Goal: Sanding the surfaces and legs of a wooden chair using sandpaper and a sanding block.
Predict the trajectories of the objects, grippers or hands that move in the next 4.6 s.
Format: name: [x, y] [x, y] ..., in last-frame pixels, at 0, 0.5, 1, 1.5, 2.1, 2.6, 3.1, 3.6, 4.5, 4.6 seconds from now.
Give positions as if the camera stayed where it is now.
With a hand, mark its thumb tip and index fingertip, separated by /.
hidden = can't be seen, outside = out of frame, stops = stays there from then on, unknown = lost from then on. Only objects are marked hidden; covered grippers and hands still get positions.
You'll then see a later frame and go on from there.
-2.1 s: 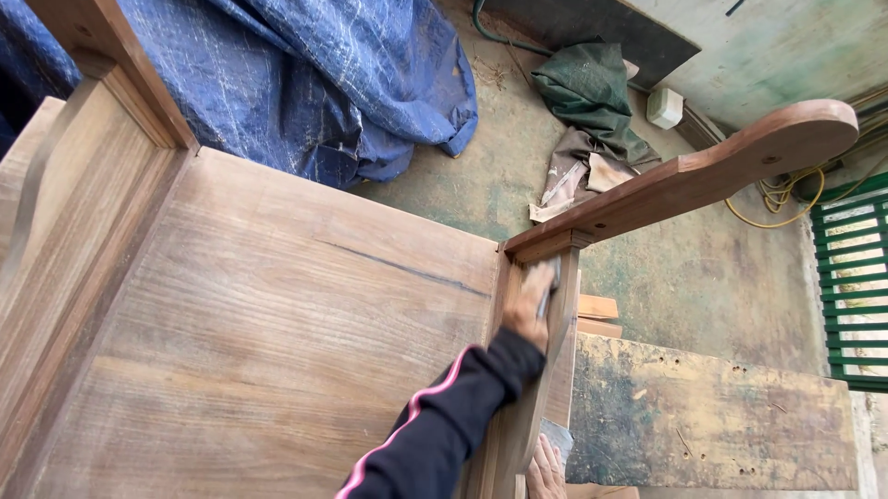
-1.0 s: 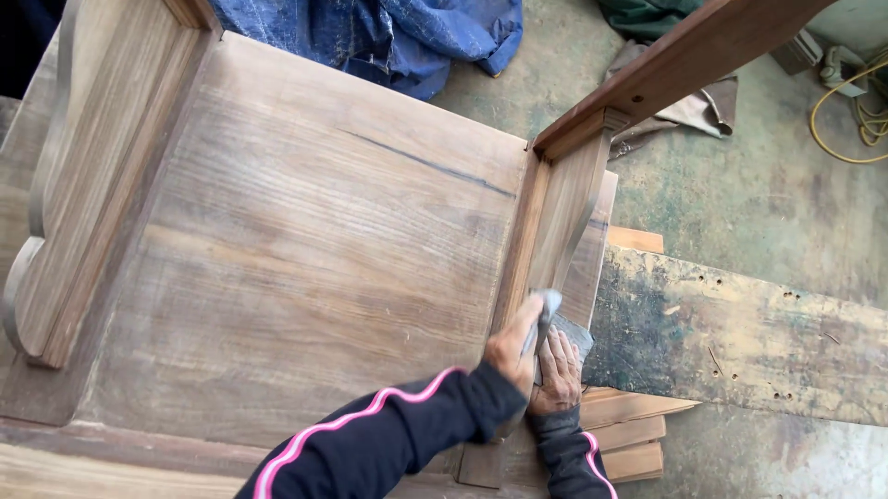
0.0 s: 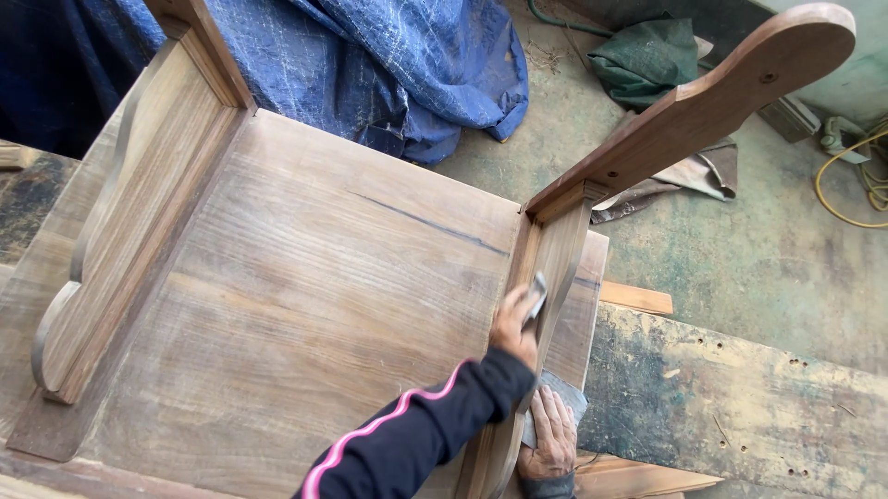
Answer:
blue-backed folded sandpaper: [536, 298] [538, 296] [533, 294] [516, 350] [546, 239] [542, 231] [568, 227] [551, 224] [555, 230] [544, 253]
left hand: [529, 320]/[536, 293] [527, 312]/[536, 285] [518, 312]/[530, 282] [500, 370]/[516, 338] [530, 251]/[550, 226] [528, 248]/[540, 224] [553, 251]/[571, 225] [532, 239]/[553, 220] [539, 247]/[559, 220] [524, 275]/[547, 244]

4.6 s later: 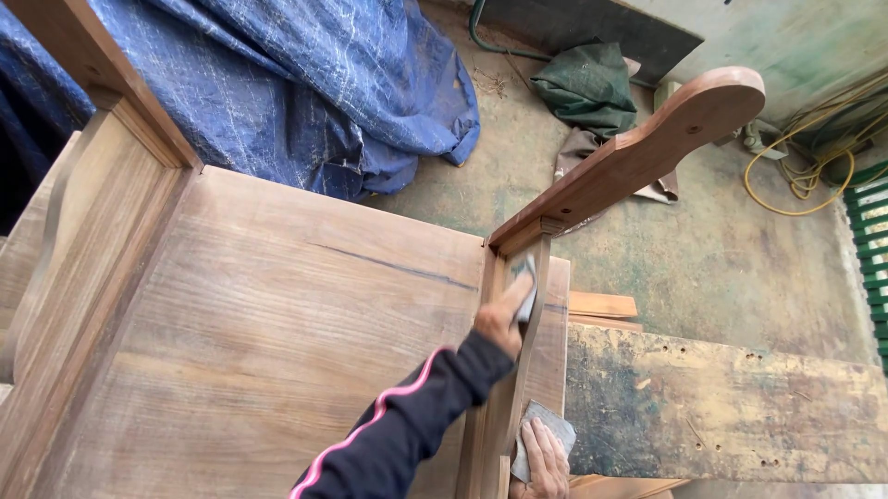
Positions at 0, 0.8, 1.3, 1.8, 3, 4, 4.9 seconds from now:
blue-backed folded sandpaper: [526, 288] [497, 477] [491, 493] outside [542, 272] [512, 485] [469, 478]
left hand: [509, 311]/[528, 279] [482, 485]/[501, 452] outside/[495, 483] outside/[487, 498] [537, 281]/[560, 270] outside/[529, 483] [458, 497]/[481, 472]
right hand: [523, 461]/[531, 427] [525, 457]/[538, 425] [534, 464]/[540, 424] [532, 470]/[540, 429] [511, 475]/[518, 431] [535, 467]/[543, 430] [532, 467]/[538, 428]

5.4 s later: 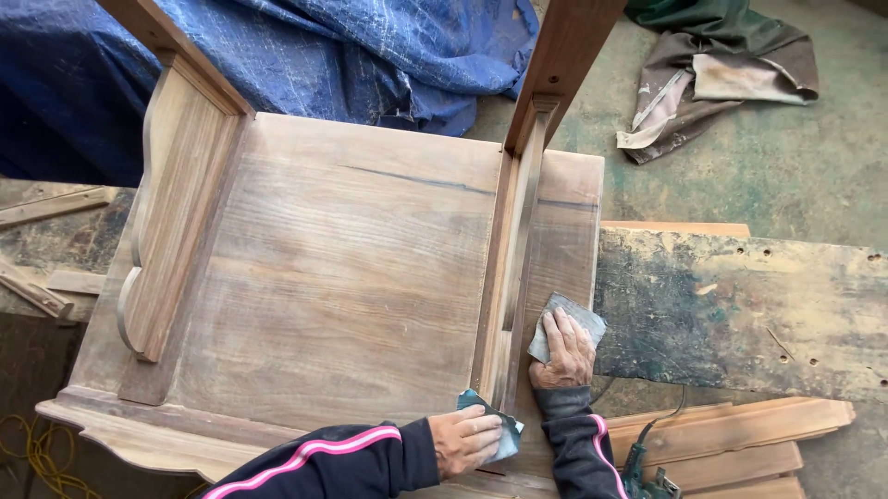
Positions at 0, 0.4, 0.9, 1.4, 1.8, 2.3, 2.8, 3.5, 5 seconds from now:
blue-backed folded sandpaper: [494, 423] [500, 369] [513, 338] [520, 334] [531, 189] [549, 143] [500, 351] hidden [521, 153]
left hand: [476, 460]/[498, 443] [498, 405]/[513, 381] [514, 367]/[530, 345] [506, 371]/[529, 349] [519, 213]/[546, 206] [538, 157]/[560, 136] [486, 373]/[504, 361] unknown
right hand: [545, 348]/[548, 313] [545, 344]/[549, 312] [544, 342]/[552, 313] [541, 349]/[550, 315] [546, 350]/[550, 316] [551, 355]/[555, 316] [538, 352]/[552, 316] [543, 328]/[546, 306] [542, 337]/[545, 306]

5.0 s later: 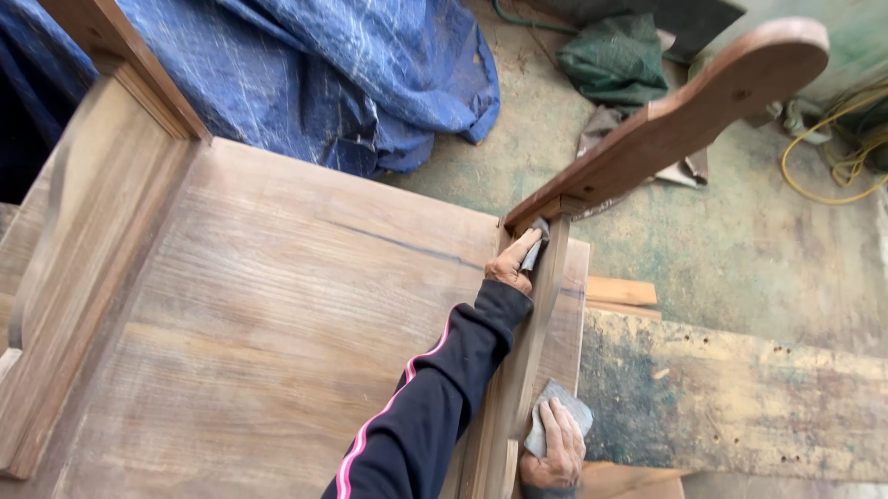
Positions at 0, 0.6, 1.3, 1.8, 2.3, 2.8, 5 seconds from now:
blue-backed folded sandpaper: [534, 245] [507, 343] [509, 409] [520, 413] [511, 456] [499, 488] hidden
gray sandpaper pad: [559, 417] [566, 417] [570, 419] [572, 420] [571, 418] [569, 415] [557, 324]
left hand: [515, 271]/[533, 237] [501, 361]/[509, 331] [499, 422]/[516, 388] [506, 432]/[527, 396] [500, 471]/[514, 432] outside/[506, 475] unknown
right hand: [541, 438]/[546, 405] [545, 433]/[550, 403] [544, 445]/[553, 405] [545, 447]/[556, 405] [546, 441]/[556, 402] [545, 440]/[553, 402] [545, 341]/[561, 296]

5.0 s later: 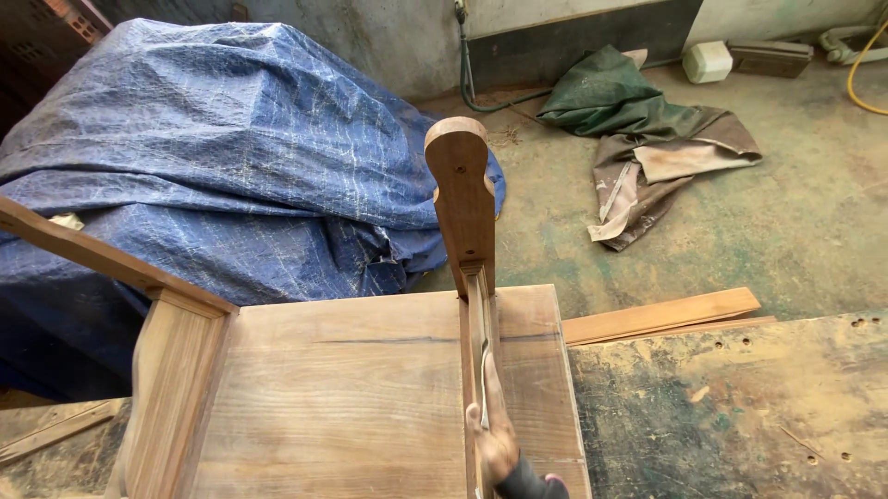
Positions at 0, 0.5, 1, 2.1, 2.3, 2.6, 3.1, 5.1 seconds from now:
gray sandpaper pad: [488, 377] [492, 368] [505, 378] [498, 325] [511, 467] outside outside [504, 372]
right hand: [475, 398]/[490, 347] [489, 390]/[477, 381] [508, 434]/[502, 392] [496, 371]/[491, 344] [517, 491]/[498, 464] outside outside [503, 409]/[494, 385]

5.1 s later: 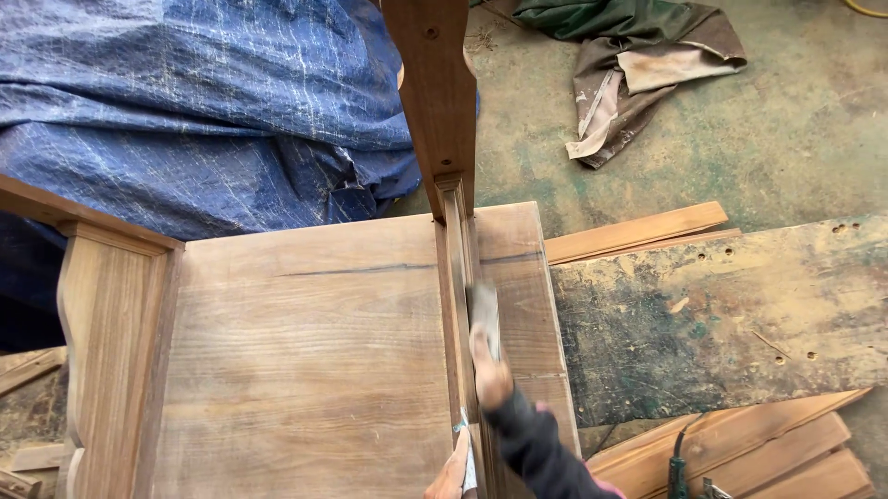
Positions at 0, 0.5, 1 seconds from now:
gray sandpaper pad: [484, 322] [501, 348] [504, 392]
right hand: [484, 358]/[474, 335] [509, 397]/[497, 401] [508, 417]/[490, 412]

